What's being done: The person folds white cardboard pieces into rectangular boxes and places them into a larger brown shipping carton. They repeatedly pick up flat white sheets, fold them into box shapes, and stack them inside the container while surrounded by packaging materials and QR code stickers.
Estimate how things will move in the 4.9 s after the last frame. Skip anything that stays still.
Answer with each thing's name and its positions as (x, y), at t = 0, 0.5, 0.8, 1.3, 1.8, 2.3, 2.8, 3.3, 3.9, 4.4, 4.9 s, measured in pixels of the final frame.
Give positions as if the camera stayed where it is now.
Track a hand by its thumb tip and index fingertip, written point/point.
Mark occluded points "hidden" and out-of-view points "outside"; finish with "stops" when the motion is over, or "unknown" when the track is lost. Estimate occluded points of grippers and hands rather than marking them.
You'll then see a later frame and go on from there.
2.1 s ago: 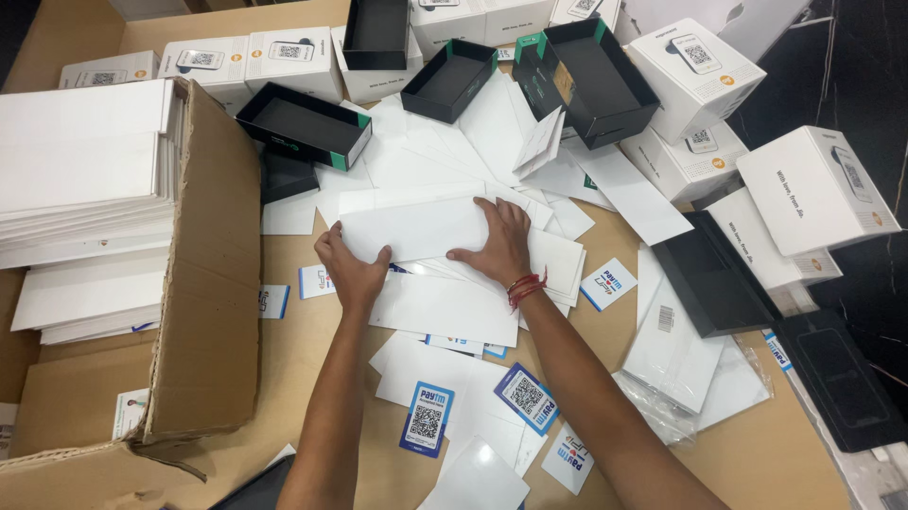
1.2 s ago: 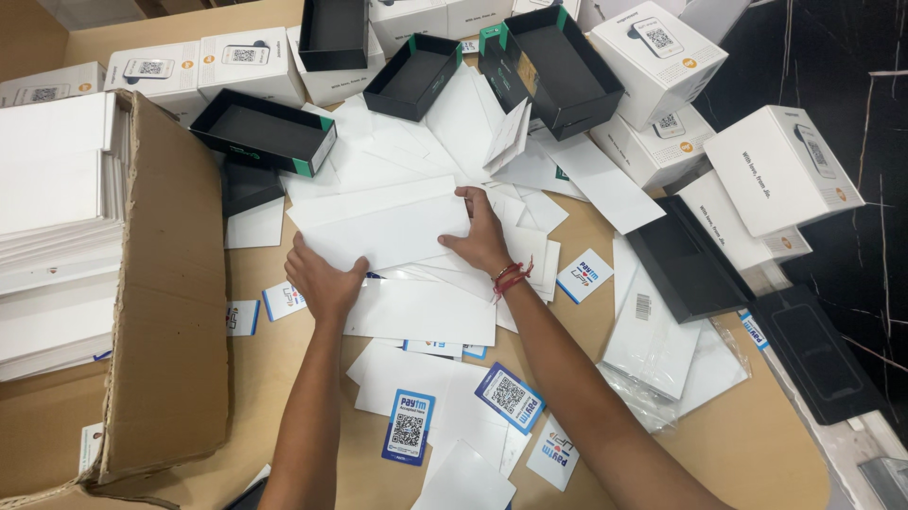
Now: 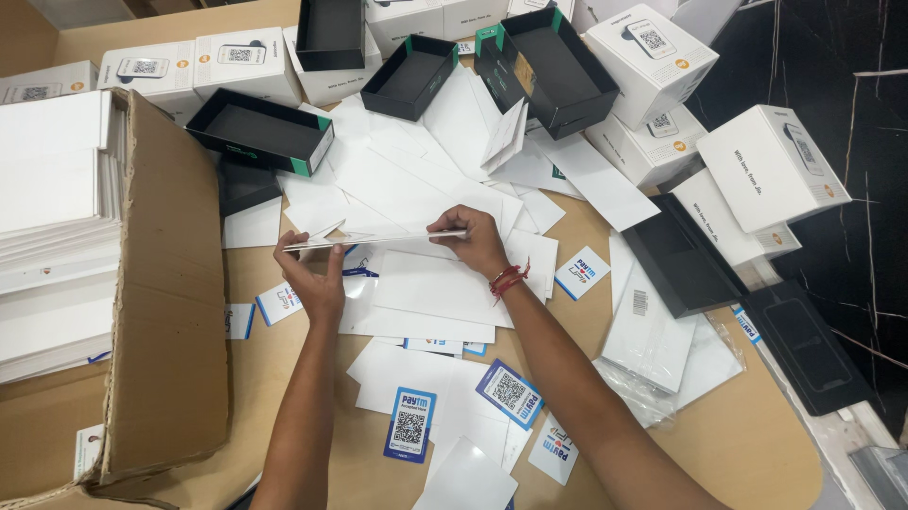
stack of white cards: (375, 238) (357, 222) (353, 222) (355, 226) (355, 222) (356, 220) (356, 221) (367, 232) (371, 236) stops
left hand: (341, 246)/(292, 230) (324, 243)/(285, 250) (321, 245)/(280, 251) (321, 251)/(286, 257) (320, 244)/(282, 248) (321, 245)/(282, 249) (320, 247)/(282, 252) (321, 255)/(295, 253) (327, 245)/(298, 246) (334, 251)/(287, 243) (332, 261)/(296, 248)
right hand: (433, 239)/(438, 227) (418, 274)/(446, 208) (405, 301)/(423, 223) (404, 283)/(414, 240) (406, 275)/(417, 239) (416, 321)/(417, 265) (425, 302)/(420, 261) (345, 262)/(344, 253) (409, 249)/(446, 193) (428, 230)/(446, 211) (428, 238)/(440, 219)

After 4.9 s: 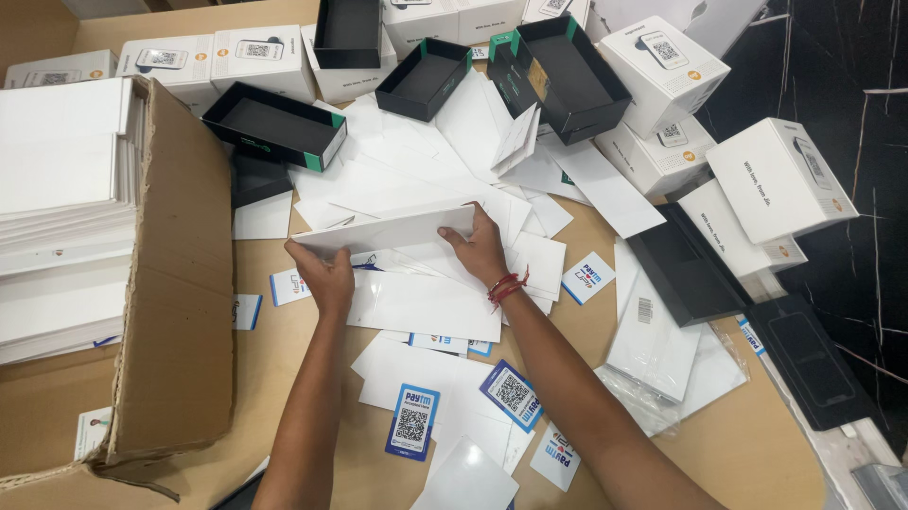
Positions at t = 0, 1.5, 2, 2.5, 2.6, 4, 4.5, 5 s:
stack of white cards: (383, 232) outside (24, 296) (47, 305) (39, 299) (56, 310) stops
stack of white cards: (423, 305) (423, 305) (423, 305) (423, 305) (423, 305) (402, 308) (404, 285) (396, 276)
left hand: (343, 250)/(308, 235) outside (37, 345)/(24, 351) (59, 353)/(44, 319) (52, 366)/(39, 330) (405, 345)/(362, 266) (404, 329)/(367, 238) (405, 315)/(372, 242)
right hand: (440, 229)/(452, 212) (46, 357)/(93, 292) (97, 318)/(125, 279) (147, 334)/(147, 301) (133, 332)/(134, 299) (397, 305)/(409, 247) (406, 295)/(408, 252) (415, 282)/(437, 217)

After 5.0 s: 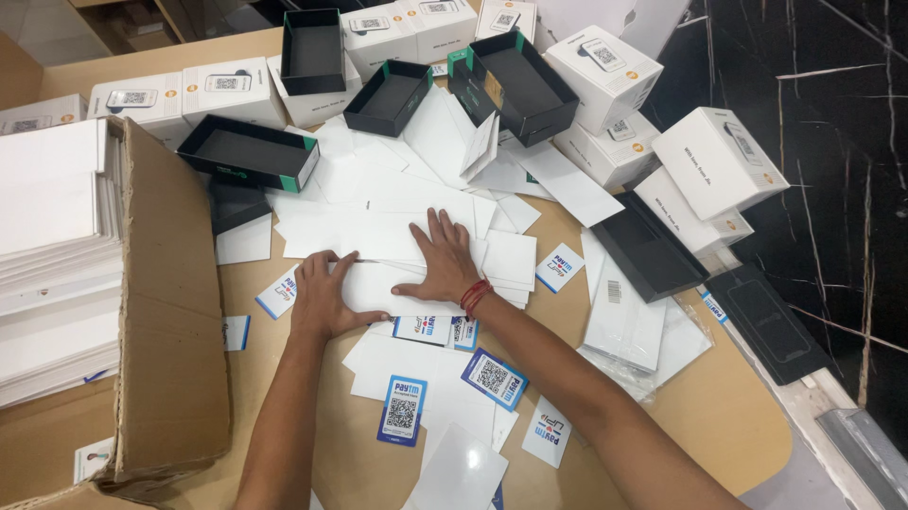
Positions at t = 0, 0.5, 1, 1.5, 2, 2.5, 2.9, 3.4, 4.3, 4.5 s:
stack of white cards: (377, 288) (341, 284) (330, 291) (355, 277) (358, 263) (349, 263) (316, 236) (315, 241) (349, 246) (344, 250)
left hand: (388, 324)/(352, 258) (387, 315)/(343, 251) (390, 319)/(333, 261) (361, 286)/(270, 255) (334, 269)/(264, 253) (322, 273)/(271, 262) (279, 271)/(261, 273) (265, 275)/(253, 271) (322, 275)/(265, 251) (315, 267)/(272, 255)
right hand: (396, 292)/(413, 230) (392, 314)/(385, 265) (395, 317)/(378, 257) (407, 274)/(401, 244) (409, 261)/(414, 234) (401, 253)/(410, 238) (426, 234)/(443, 187) (441, 225)/(454, 205) (397, 224)/(395, 205) (390, 224)/(389, 180)

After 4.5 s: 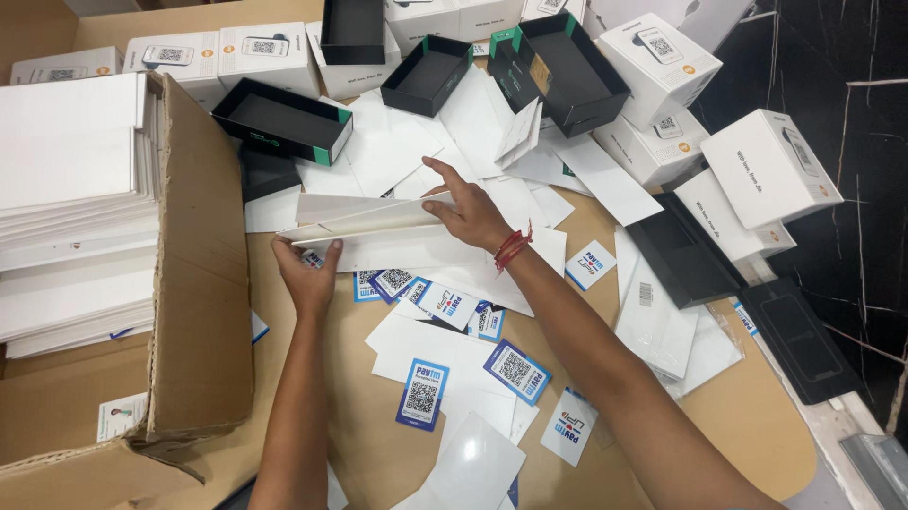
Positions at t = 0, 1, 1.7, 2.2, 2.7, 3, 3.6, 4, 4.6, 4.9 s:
stack of white cards: (369, 227) (364, 237) (369, 231) (357, 225) (149, 215) outside (13, 309) (26, 296) (47, 295) (41, 298)
left hand: (338, 242)/(295, 226) (327, 246)/(299, 240) (332, 247)/(272, 225) (326, 236)/(272, 222) (36, 244)/outside outside (19, 349)/outside (64, 343)/(48, 342) (65, 353)/(48, 336) (64, 356)/(48, 341)
right hand: (420, 204)/(423, 157) (436, 207)/(457, 160) (426, 227)/(434, 213) (415, 227)/(437, 185) (266, 246)/(244, 153) (118, 290)/(99, 192) (103, 333)/(119, 291) (112, 361)/(118, 338) (111, 349)/(136, 309) (108, 355)/(138, 313)

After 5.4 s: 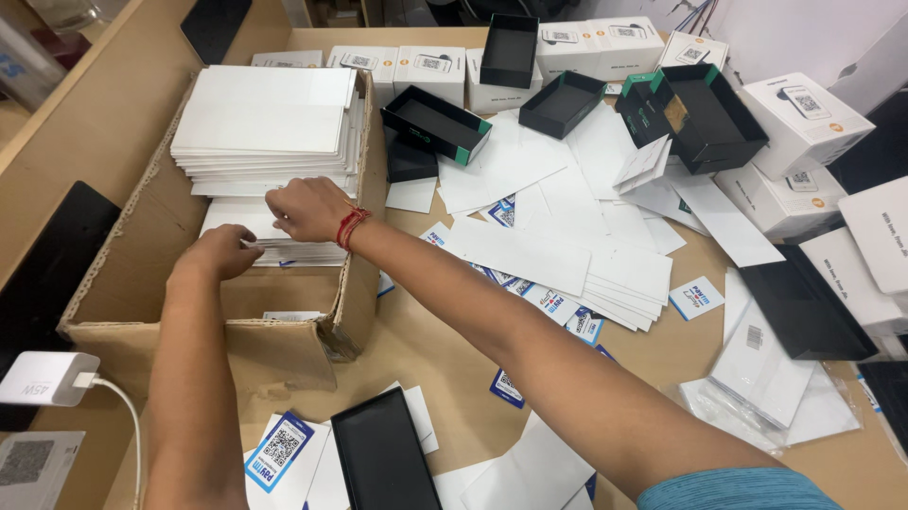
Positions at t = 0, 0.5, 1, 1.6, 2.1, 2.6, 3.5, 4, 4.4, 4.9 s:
stack of white cards: (518, 255) (518, 255) (531, 248) (531, 244) (533, 229) (556, 229) (540, 240) (539, 231) (528, 229) (516, 231)
left hand: (260, 252)/(253, 240) (455, 198)/(447, 183) (557, 267)/(528, 210) (563, 260)/(537, 210) (560, 238)/(512, 190) (506, 214)/(455, 196) (497, 216)/(480, 215) (486, 214)/(476, 216) (474, 214)/(462, 218) (454, 213)/(450, 215)
right hand: (279, 226)/(288, 217) (482, 217)/(498, 184) (559, 256)/(580, 215) (554, 258)/(565, 227) (554, 238)/(555, 217) (573, 231)/(571, 214) (624, 221)/(660, 199) (578, 247)/(611, 213) (586, 240)/(605, 215) (566, 217)/(602, 195)

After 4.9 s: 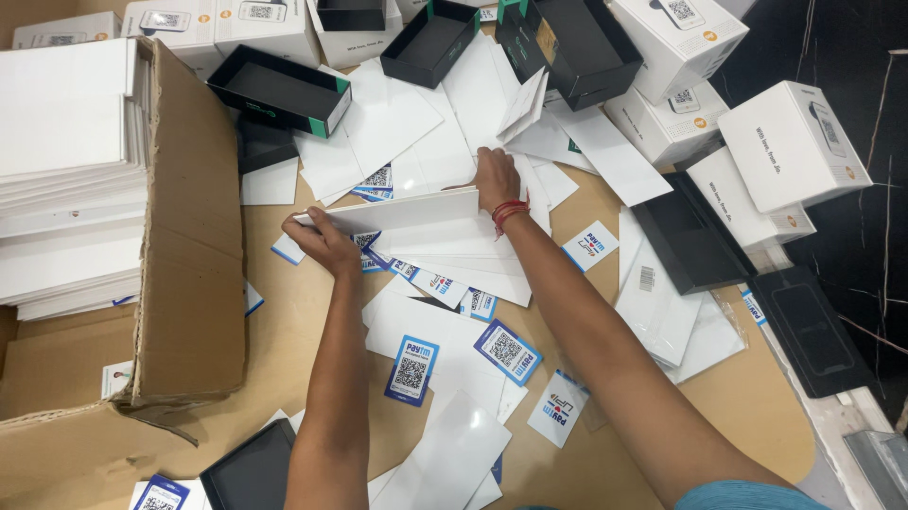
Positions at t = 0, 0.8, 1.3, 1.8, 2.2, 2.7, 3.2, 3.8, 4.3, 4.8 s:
stack of white cards: (390, 214) (395, 217) (397, 225) (397, 205) (388, 203) (396, 209) (392, 213) (384, 215) (217, 164) outside
left hand: (308, 210)/(308, 212) (316, 212)/(312, 213) (323, 207)/(326, 210) (316, 207)/(326, 213) (306, 204)/(317, 210) (317, 208)/(325, 212) (322, 215)/(323, 222) (304, 198)/(307, 218) (70, 134)/(103, 164) outside
right hand: (448, 185)/(483, 151) (499, 152)/(505, 140) (458, 197)/(451, 204) (442, 203)/(465, 189) (454, 168)/(452, 191) (474, 166)/(468, 194) (455, 171)/(458, 185) (421, 210)/(464, 167) (316, 207)/(318, 120) (100, 256)/(120, 170)

